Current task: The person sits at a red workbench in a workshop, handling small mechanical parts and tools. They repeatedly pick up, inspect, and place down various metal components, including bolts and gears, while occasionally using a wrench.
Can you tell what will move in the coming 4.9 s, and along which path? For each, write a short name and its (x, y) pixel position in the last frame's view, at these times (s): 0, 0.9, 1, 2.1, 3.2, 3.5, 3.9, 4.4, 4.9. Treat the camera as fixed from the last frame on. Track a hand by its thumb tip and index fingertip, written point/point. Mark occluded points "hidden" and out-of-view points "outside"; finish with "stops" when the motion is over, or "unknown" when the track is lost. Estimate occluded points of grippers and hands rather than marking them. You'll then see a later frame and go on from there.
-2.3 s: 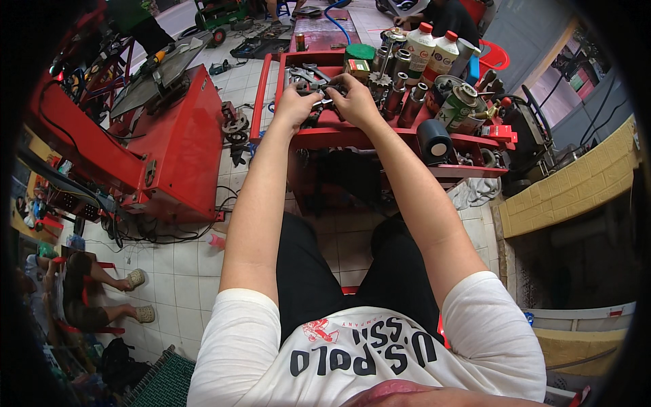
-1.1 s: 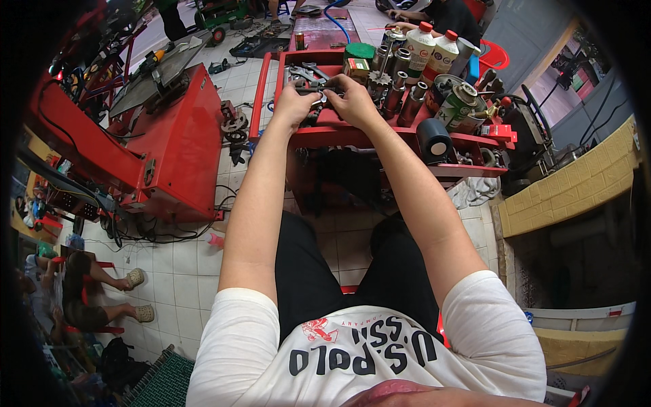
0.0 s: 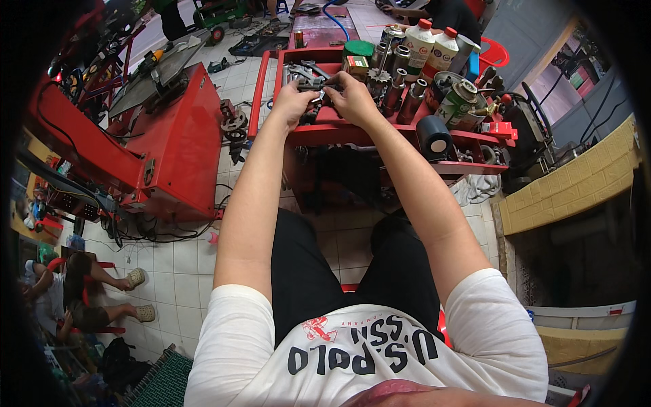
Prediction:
left hand: (318, 93)/(316, 85) (312, 88)/(310, 82) (313, 88)/(310, 82) (317, 91)/(315, 84) (295, 72)/(305, 78) (295, 73)/(305, 77) (312, 81)/(310, 85) (307, 88)/(303, 85) (310, 90)/(307, 87)
right hand: (326, 90)/(332, 86) (327, 87)/(332, 80) (327, 87)/(332, 80) (327, 88)/(331, 81) (325, 111)/(327, 104) (324, 113)/(327, 102) (322, 114)/(319, 100) (315, 122)/(314, 105) (316, 104)/(324, 98)

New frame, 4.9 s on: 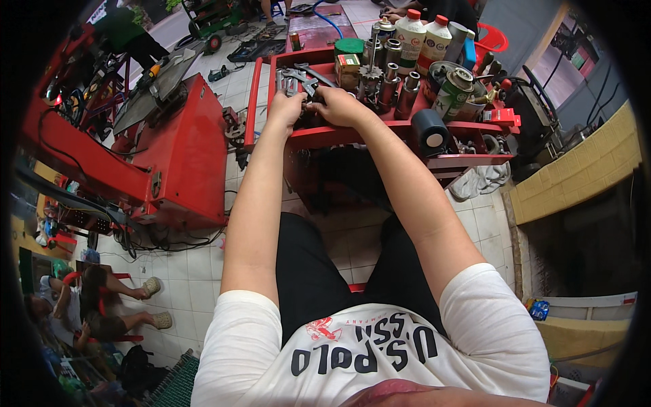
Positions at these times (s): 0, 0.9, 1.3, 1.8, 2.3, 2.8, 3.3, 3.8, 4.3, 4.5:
dark hexagonal chain breaker body: (311, 107) (316, 93) (322, 95) (321, 90) (313, 91) (311, 96) stops
left hand: (304, 93)/(301, 90) (307, 103)/(288, 90) (326, 102)/(320, 80) (323, 95)/(318, 84) (316, 91)/(311, 91) (323, 99)/(315, 95) stops
right hand: (310, 106)/(318, 99) (328, 75)/(336, 78) (326, 77)/(331, 86) (333, 77)/(331, 84) (326, 79)/(328, 91) (324, 82)/(326, 91) (325, 81)/(324, 92) (326, 86)/(327, 96) stops

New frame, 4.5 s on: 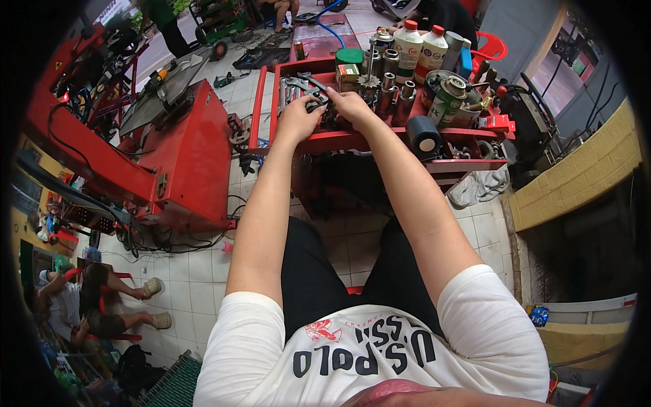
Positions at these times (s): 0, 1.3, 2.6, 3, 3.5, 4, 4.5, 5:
dark hexagonal chain breaker body: (312, 105) (319, 105) (314, 107) (316, 106) (309, 105) (297, 99) (301, 98) (304, 101)
left hand: (323, 108)/(316, 104) (327, 111)/(321, 104) (327, 111)/(321, 105) (329, 111)/(322, 106) (324, 109)/(318, 105) (306, 97)/(304, 98) (310, 99)/(306, 97) (318, 105)/(313, 101)
right hand: (327, 95)/(326, 101) (328, 94)/(334, 90) (331, 94)/(333, 92) (332, 96)/(332, 94) (330, 94)/(328, 94) (327, 98)/(325, 99) stops

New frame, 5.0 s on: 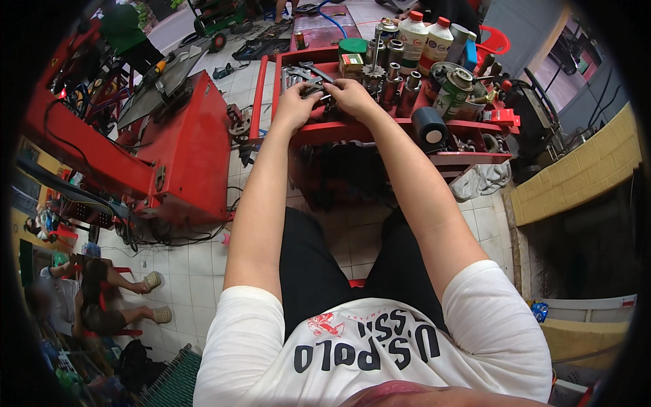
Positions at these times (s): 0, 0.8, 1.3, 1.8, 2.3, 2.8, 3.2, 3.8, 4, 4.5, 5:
dark hexagonal chain breaker body: (309, 91) (305, 88) (305, 87) (297, 84) (293, 84) (284, 84) (286, 84) (276, 88) (271, 91) (265, 88) (265, 88)
dark screw with pointed pin: (324, 86) (323, 84) (323, 83) (331, 88) (328, 86) (326, 85) (326, 83) (355, 72) (360, 75) (385, 75) (368, 82)
left hand: (323, 95)/(318, 91) (318, 88)/(315, 86) (317, 88)/(315, 87) (309, 83)/(305, 83) (304, 82)/(302, 83) (292, 79)/(291, 79) (295, 81)/(291, 80) (272, 87)/(276, 86) (267, 92)/(273, 89) (261, 92)/(265, 88) (261, 92)/(266, 87)
right hand: (326, 88)/(330, 91) (327, 87)/(329, 92) (328, 87)/(330, 95) (325, 94)/(330, 98) (324, 123)/(330, 115) (323, 90)/(321, 90) (325, 88)/(321, 87) (355, 67)/(352, 68) (364, 67)/(359, 68) (395, 73)/(381, 68) (373, 79)/(362, 76)

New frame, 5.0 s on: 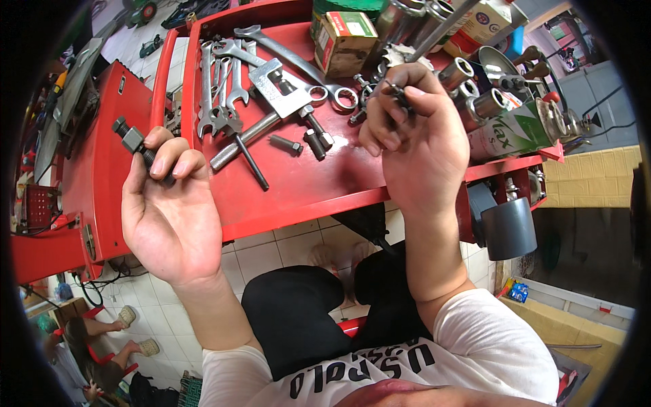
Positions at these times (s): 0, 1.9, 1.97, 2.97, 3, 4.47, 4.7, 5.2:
dark hexagonal chain breaker body: (140, 148) (266, 86) (266, 87) (249, 142) (256, 146) (132, 73) (129, 73) hidden
dark screw with pointed pin: (401, 97) (465, 135) (465, 134) (432, 125) (429, 125) (331, 136) (299, 182) (360, 123)
silver chain breaker with knurled handle: (281, 89) (288, 90) (288, 90) (252, 63) stops
dark chain breaker with thin rod handle: (230, 124) (236, 139) (237, 139) hidden hidden (218, 114) stops
short dark hex bolt: (286, 146) (286, 146) (286, 146) (286, 146) (286, 146) hidden (175, 76) hidden
left hand: (136, 162)/(142, 144) (261, 105)/(254, 73) (260, 103)/(254, 73) (243, 140)/(239, 122) (245, 137)/(243, 122) (179, 40)/(173, 44) (172, 42)/(170, 45) unknown
right hand: (415, 90)/(388, 80) (489, 108)/(463, 120) (492, 109)/(466, 121) (448, 88)/(430, 110) (443, 88)/(427, 110) (321, 153)/(335, 162) (300, 191)/(318, 188) (354, 103)/(366, 138)

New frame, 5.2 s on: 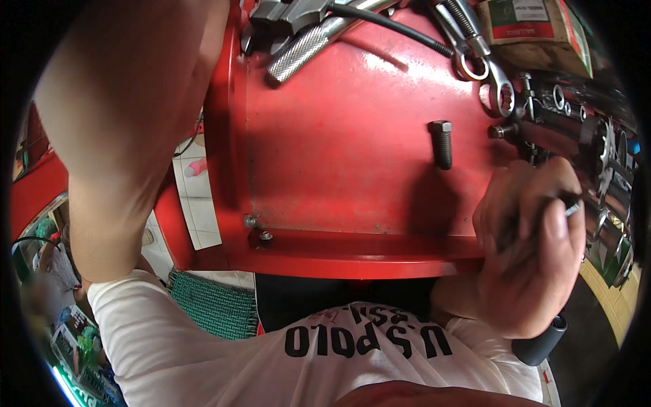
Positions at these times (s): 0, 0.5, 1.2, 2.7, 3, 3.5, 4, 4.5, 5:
dark hexagonal chain breaker body: hidden hidden (388, 170) (422, 193) stops
dark screw with pointed pin: (544, 224) (586, 250) (450, 244) (493, 173) (491, 165) (495, 170) (498, 172) stops
silver chain breaker with knurled handle: (336, 15) (336, 15) (336, 15) outside hidden outside outside outside outside
dark chain breaker with thin rod handle: (290, 15) (290, 15) (290, 15) (290, 15) (290, 15) (290, 15) (290, 15) hidden outside
right hand: (566, 213)/(530, 231) (607, 245)/(569, 266) (438, 252)/(454, 245) (497, 183)/(498, 169) (491, 178)/(497, 155) (494, 180)/(505, 154) (495, 181)/(506, 157) (504, 181)/(510, 170) (500, 180)/(510, 159)

